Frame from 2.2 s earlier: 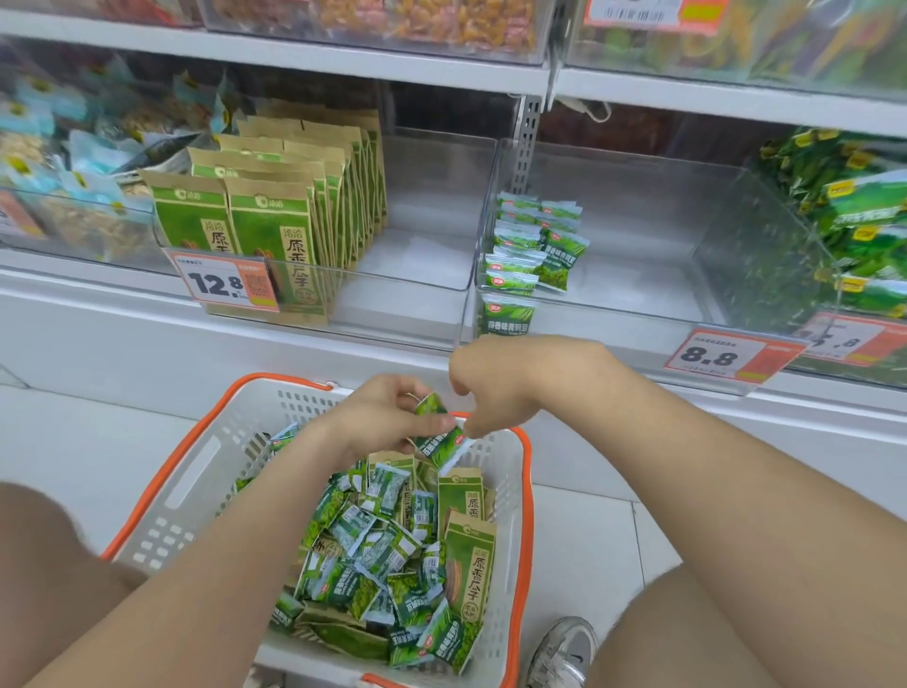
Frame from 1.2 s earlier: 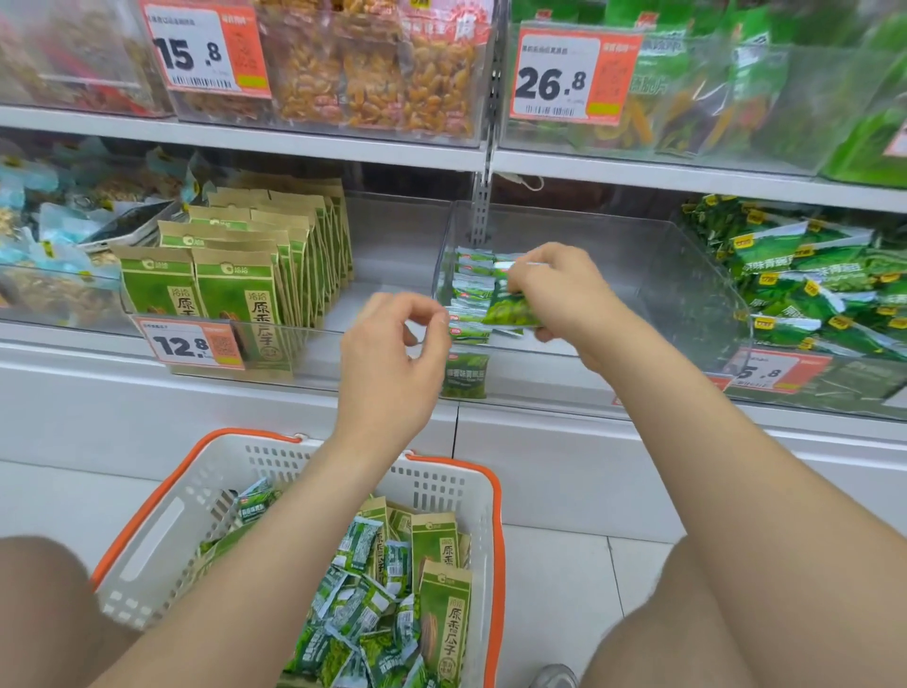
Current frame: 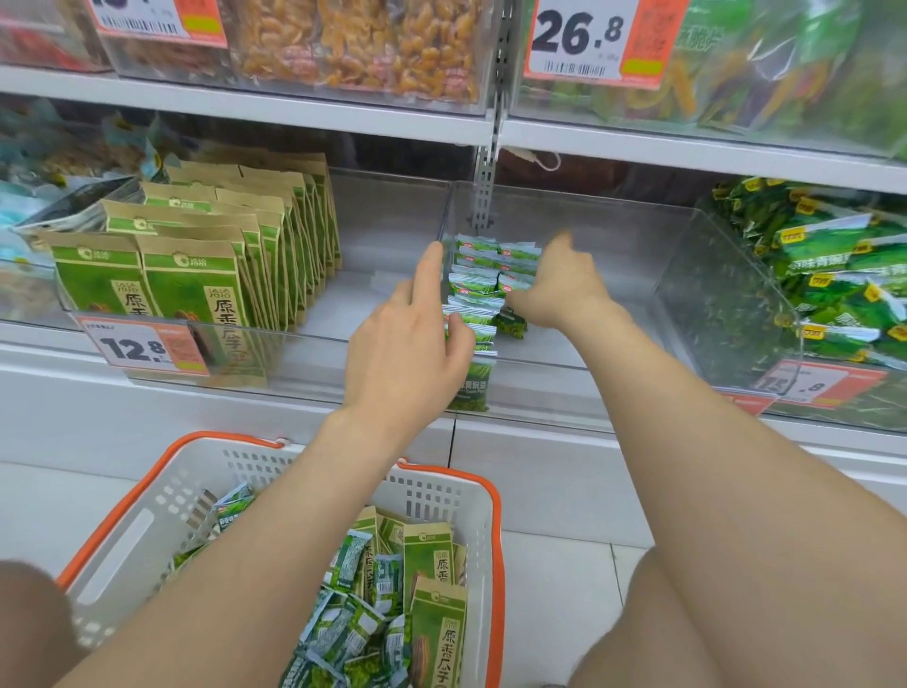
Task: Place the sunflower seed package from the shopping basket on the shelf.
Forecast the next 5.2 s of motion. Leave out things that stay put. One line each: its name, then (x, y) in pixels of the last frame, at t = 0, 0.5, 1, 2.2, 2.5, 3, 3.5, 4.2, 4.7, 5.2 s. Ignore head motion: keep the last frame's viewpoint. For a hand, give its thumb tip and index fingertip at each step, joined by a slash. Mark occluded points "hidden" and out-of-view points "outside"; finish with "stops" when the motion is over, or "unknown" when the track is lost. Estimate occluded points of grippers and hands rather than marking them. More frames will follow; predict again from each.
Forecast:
small green snack packet: hidden hidden hidden (452, 413) (466, 367) (525, 314) (511, 315) (508, 311) (513, 320) (513, 320)
left hand: (454, 310)/(431, 240) (378, 388)/(391, 377) (314, 615)/(371, 588) (425, 413)/(443, 424) (446, 378)/(446, 377) (460, 317)/(418, 270) (432, 319)/(418, 321) (450, 320)/(431, 302) (395, 437)/(414, 436) (363, 681)/(410, 665)
right hand: (511, 297)/(553, 254) (444, 454)/(461, 451) (411, 547)/(419, 559) (443, 400)/(454, 399) (451, 370)/(459, 339) (531, 305)/(541, 291) (497, 312)/(520, 281) (519, 318)/(512, 327) (443, 482)/(459, 492) (405, 576)/(426, 581)

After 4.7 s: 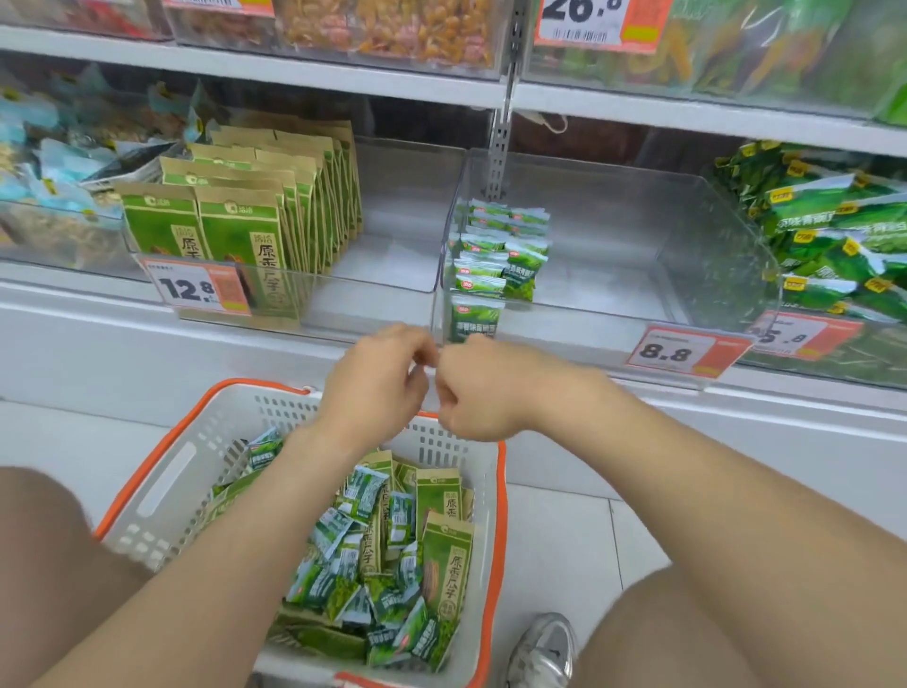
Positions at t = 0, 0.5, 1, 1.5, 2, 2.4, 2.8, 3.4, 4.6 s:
small green snack packet: hidden hidden (418, 549) (441, 419) (478, 339) (493, 282) (536, 270) (520, 277) (523, 277)
left hand: (413, 371)/(431, 368) (382, 588)/(422, 581) (413, 545)/(410, 537) (441, 396)/(459, 407) (450, 345)/(461, 346) (467, 308)/(457, 295) (454, 315)/(474, 291) (453, 307)/(467, 296) (365, 610)/(404, 577)
right hand: (456, 402)/(469, 409) (421, 484)/(439, 490) (437, 457)/(451, 467) (465, 432)/(439, 401) (467, 309)/(466, 297) (479, 282)/(500, 288) (529, 270)/(560, 248) (508, 293)/(536, 270) (445, 479)/(449, 486)

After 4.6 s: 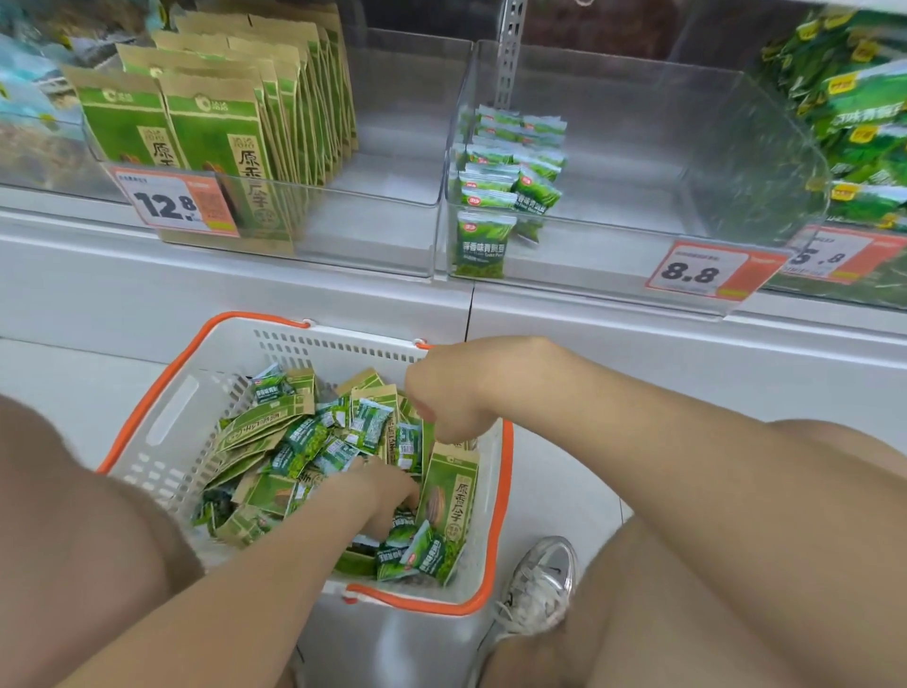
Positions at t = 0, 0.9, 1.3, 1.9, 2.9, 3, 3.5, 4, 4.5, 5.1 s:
small green snack packet: hidden (466, 335) (496, 290) (573, 135) (530, 196) (532, 198) (534, 204) stops
small green snack packet: (427, 552) (427, 552) (427, 552) (427, 552) (427, 552) (427, 552) (427, 552) (427, 552) (431, 555) (470, 390)
left hand: (375, 531)/(411, 502) (487, 367)/(439, 336) (497, 319)/(459, 288) (470, 239)/(475, 222) (452, 256)/(490, 208) (453, 257)/(492, 210) (451, 264)/(483, 191) (430, 447)/(428, 437) (425, 548)/(428, 526) (461, 363)/(472, 357)
right hand: (451, 406)/(455, 412) (491, 326)/(516, 314) (511, 285)/(499, 247) (591, 130)/(579, 117) (524, 218)/(548, 174) (524, 221)/(544, 174) (526, 165)/(511, 160) (485, 475)/(488, 445) (463, 447)/(472, 428) (484, 357)/(491, 344)

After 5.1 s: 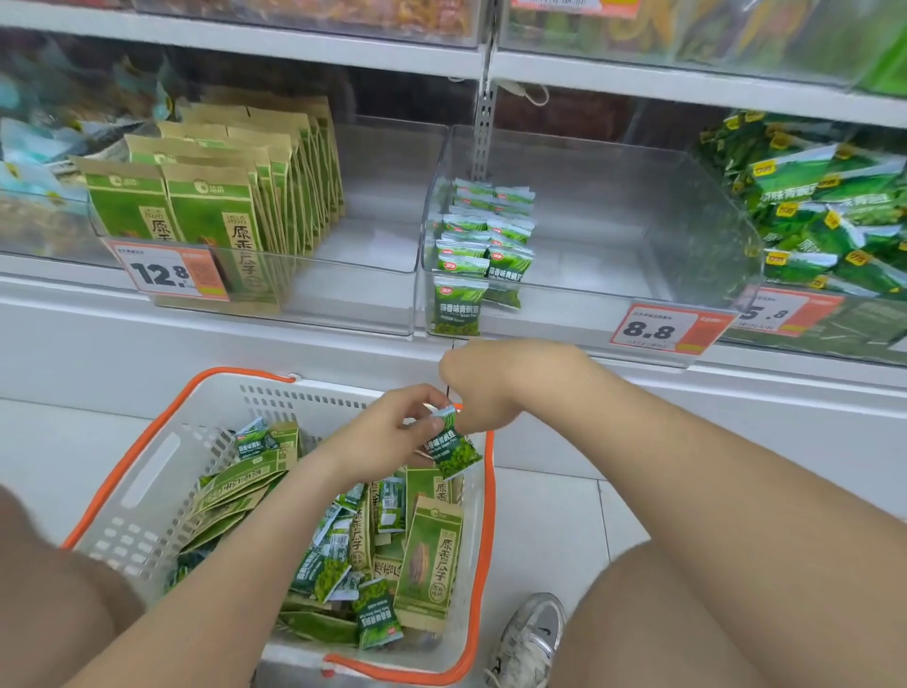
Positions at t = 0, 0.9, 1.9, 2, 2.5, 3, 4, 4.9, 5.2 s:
small green snack packet: (449, 444) (533, 204) (506, 277) (501, 288) (501, 288) (501, 288) hidden hidden hidden
small green snack packet: hidden hidden hidden hidden hidden hidden (435, 347) (510, 280) (502, 295)
left hand: (440, 417)/(451, 411) (420, 299)/(438, 260) (433, 330)/(461, 264) (426, 320)/(453, 267) (354, 440)/(377, 438) (356, 505)/(375, 460) (426, 372)/(416, 349) (433, 318)/(461, 269) (430, 317)/(463, 272)
right hand: (461, 412)/(468, 398) (518, 203)/(529, 208) (503, 237)/(523, 236) (497, 236)/(489, 242) (417, 439)/(428, 443) (384, 441)/(396, 437) (440, 332)/(442, 337) (519, 288)/(529, 265) (499, 310)/(512, 274)

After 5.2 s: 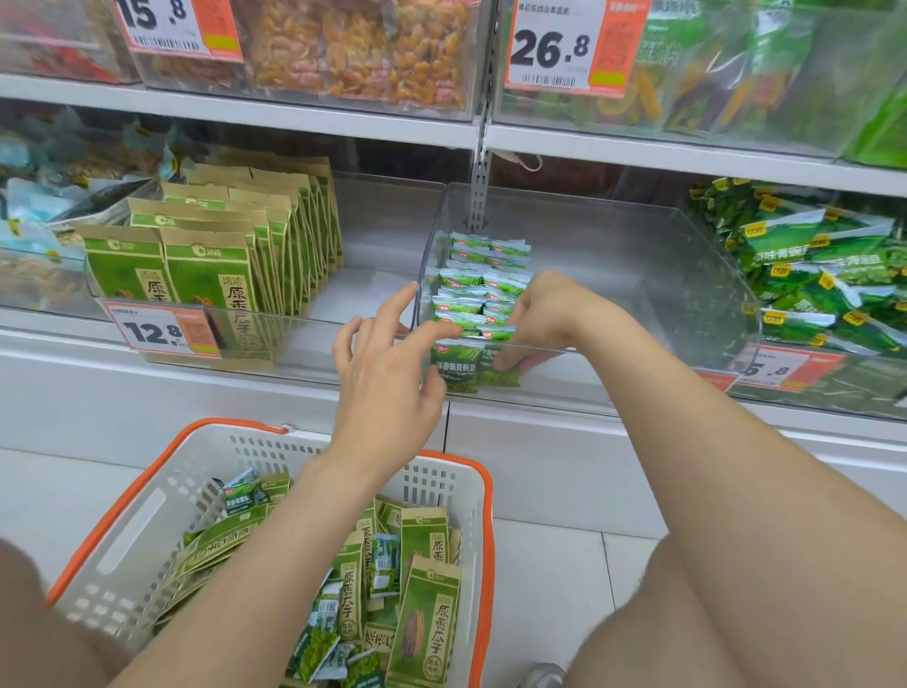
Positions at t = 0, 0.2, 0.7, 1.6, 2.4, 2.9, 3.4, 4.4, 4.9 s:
small green snack packet: (385, 565) (385, 565) (385, 565) hidden (432, 469) (437, 393) (485, 343) (505, 346) (500, 357)
left hand: (426, 377)/(459, 333) (426, 376)/(459, 332) (415, 377)/(436, 334) (367, 594)/(392, 555) (438, 455)/(441, 462) (430, 402)/(422, 377) (428, 357)/(437, 332) (426, 386)/(454, 339) (425, 386)/(455, 337)
right hand: (496, 369)/(509, 331) (499, 356)/(519, 331) (518, 300)/(515, 299) (407, 526)/(405, 515) (448, 477)/(425, 438) (443, 409)/(456, 393) (480, 349)/(480, 312) (501, 364)/(516, 323) (499, 345)/(515, 323)

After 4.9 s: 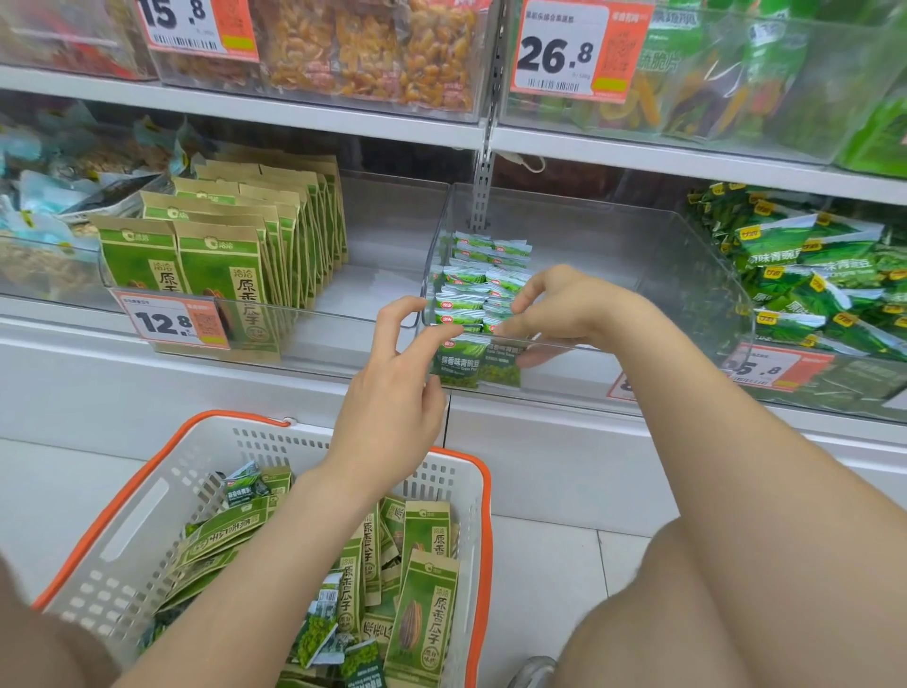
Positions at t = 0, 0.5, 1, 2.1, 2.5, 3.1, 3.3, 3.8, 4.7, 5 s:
small green snack packet: hidden hidden hidden (445, 445) (535, 286) (512, 360) (511, 364) (504, 361) stops
left hand: (428, 378)/(459, 331) (403, 460)/(420, 456) (318, 670)/(351, 632) (441, 406)/(433, 407) (440, 326)/(459, 313) (466, 343)/(472, 342) (461, 345)/(460, 350) (445, 339)/(467, 322) (403, 621)/(398, 603) (420, 630)/(424, 595)
right hand: (500, 340)/(517, 319) (444, 460)/(451, 465) (418, 533)/(431, 541) (434, 460)/(450, 417) (515, 289)/(533, 273) (518, 360)/(527, 346) (505, 371)/(522, 354) (503, 333)/(538, 325) (430, 533)/(429, 524) (419, 496)/(428, 497)

